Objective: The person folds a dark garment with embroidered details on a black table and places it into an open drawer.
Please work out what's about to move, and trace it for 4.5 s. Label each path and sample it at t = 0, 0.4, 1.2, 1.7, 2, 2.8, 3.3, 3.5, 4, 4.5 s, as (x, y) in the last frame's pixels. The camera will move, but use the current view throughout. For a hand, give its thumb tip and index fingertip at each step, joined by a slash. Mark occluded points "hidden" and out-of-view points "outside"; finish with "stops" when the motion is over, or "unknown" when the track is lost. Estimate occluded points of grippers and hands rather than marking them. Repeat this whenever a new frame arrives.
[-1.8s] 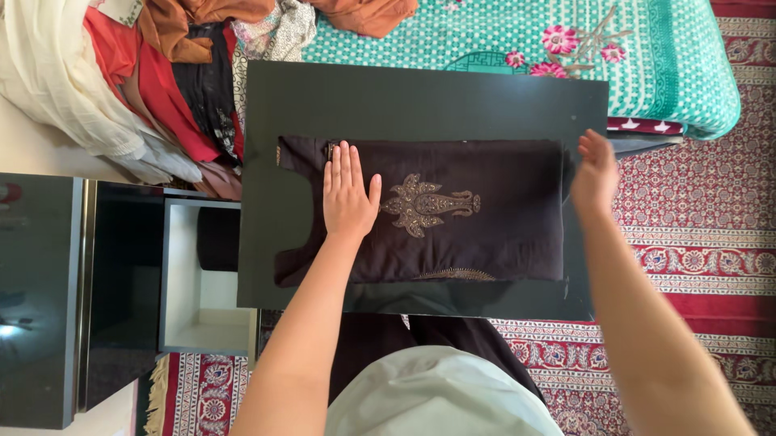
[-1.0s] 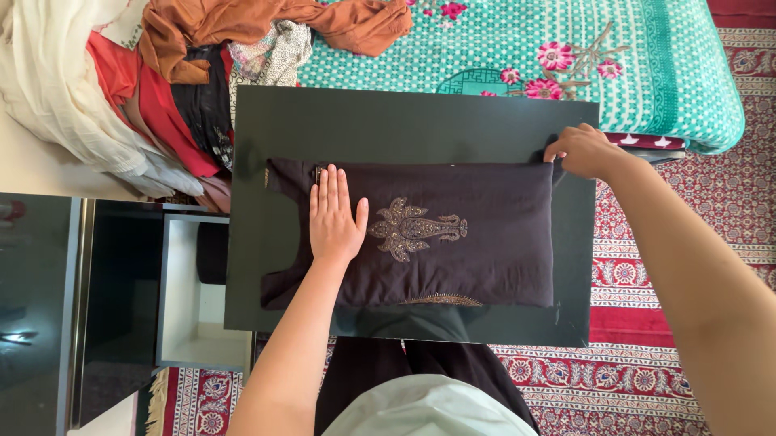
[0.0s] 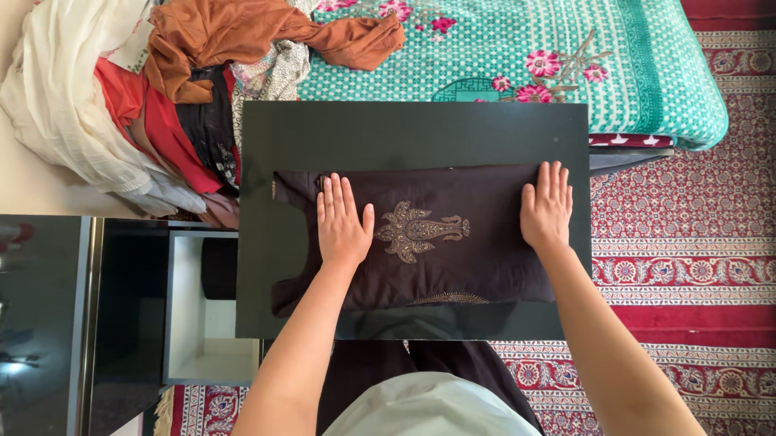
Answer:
dark embroidered garment: (418, 236) (418, 236) (418, 236) (418, 236) (418, 236) (495, 217) (510, 221) (510, 217) (492, 218) (437, 219)
left hand: (368, 206)/(341, 177) (420, 269)/(406, 234) (411, 275)/(398, 242) (411, 274)/(392, 241) (410, 275)/(393, 242) (456, 251)/(441, 215) (503, 198)/(502, 162) (489, 227)/(495, 192) (446, 247)/(437, 205) (376, 249)/(380, 213)
right hand: (529, 186)/(549, 162) (451, 304)/(461, 269) (550, 323)/(557, 295) (517, 307)/(519, 286) (469, 242)/(482, 212) (596, 254)/(590, 219) (589, 253)/(590, 205) (594, 247)/(591, 210) (560, 249)/(565, 200) (383, 251)/(394, 205)

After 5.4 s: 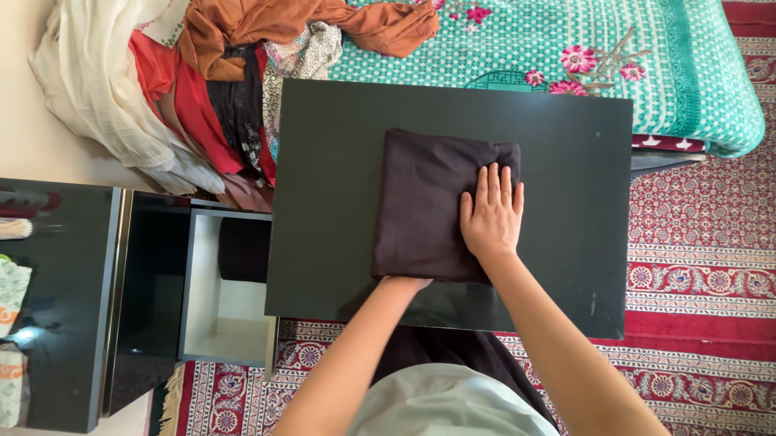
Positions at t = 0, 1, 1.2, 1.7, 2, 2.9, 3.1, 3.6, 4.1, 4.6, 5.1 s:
dark embroidered garment: (444, 206) (423, 202) (431, 211) (464, 191) (454, 218) (457, 229) (456, 222) (459, 214) stops
left hand: (427, 238)/(427, 223) (410, 230)/(399, 209) (389, 189)/(397, 191) (367, 181)/(390, 181) (382, 234)/(377, 232) (392, 190)/(383, 187) (389, 183)/(382, 185) (394, 140)/(386, 147) (385, 143)/(375, 146) (406, 148)/(396, 133) (419, 169)/(397, 142)
right hand: (467, 196)/(487, 168) (454, 226)/(470, 193) (456, 227)/(464, 175) (481, 256)/(448, 226) (480, 288)/(467, 247) (520, 187)/(526, 182) (521, 180)/(520, 176) (508, 133)/(513, 134) (518, 137)/(532, 131) (503, 144)/(512, 122) (485, 157)/(504, 131)

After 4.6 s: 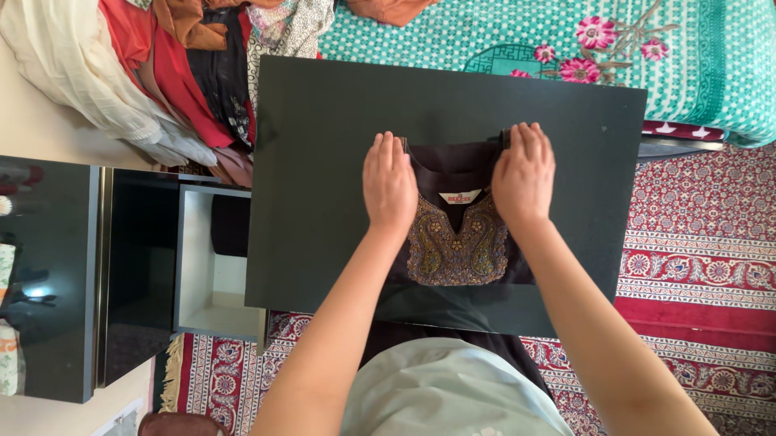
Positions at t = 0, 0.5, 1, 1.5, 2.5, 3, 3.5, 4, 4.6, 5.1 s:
dark embroidered garment: (458, 216) (458, 216) (458, 216) (458, 216) (444, 232) (335, 289) (214, 339) (239, 347) (239, 273) (252, 286)
left hand: (400, 155)/(390, 138) (414, 177)/(392, 147) (411, 203)/(397, 172) (446, 243)/(421, 205) (373, 241)/(363, 243) (269, 302)/(282, 288) (165, 370)/(184, 349) (216, 384)/(223, 374) (242, 307)/(250, 306) (209, 294)/(211, 296)
right hand: (507, 153)/(519, 128) (486, 166)/(509, 137) (518, 199)/(526, 167) (474, 246)/(495, 214) (494, 213)/(507, 210) (378, 263)/(386, 251) (224, 314)/(241, 297) (230, 313)/(240, 307) (219, 248)/(223, 234) (271, 271)/(287, 262)

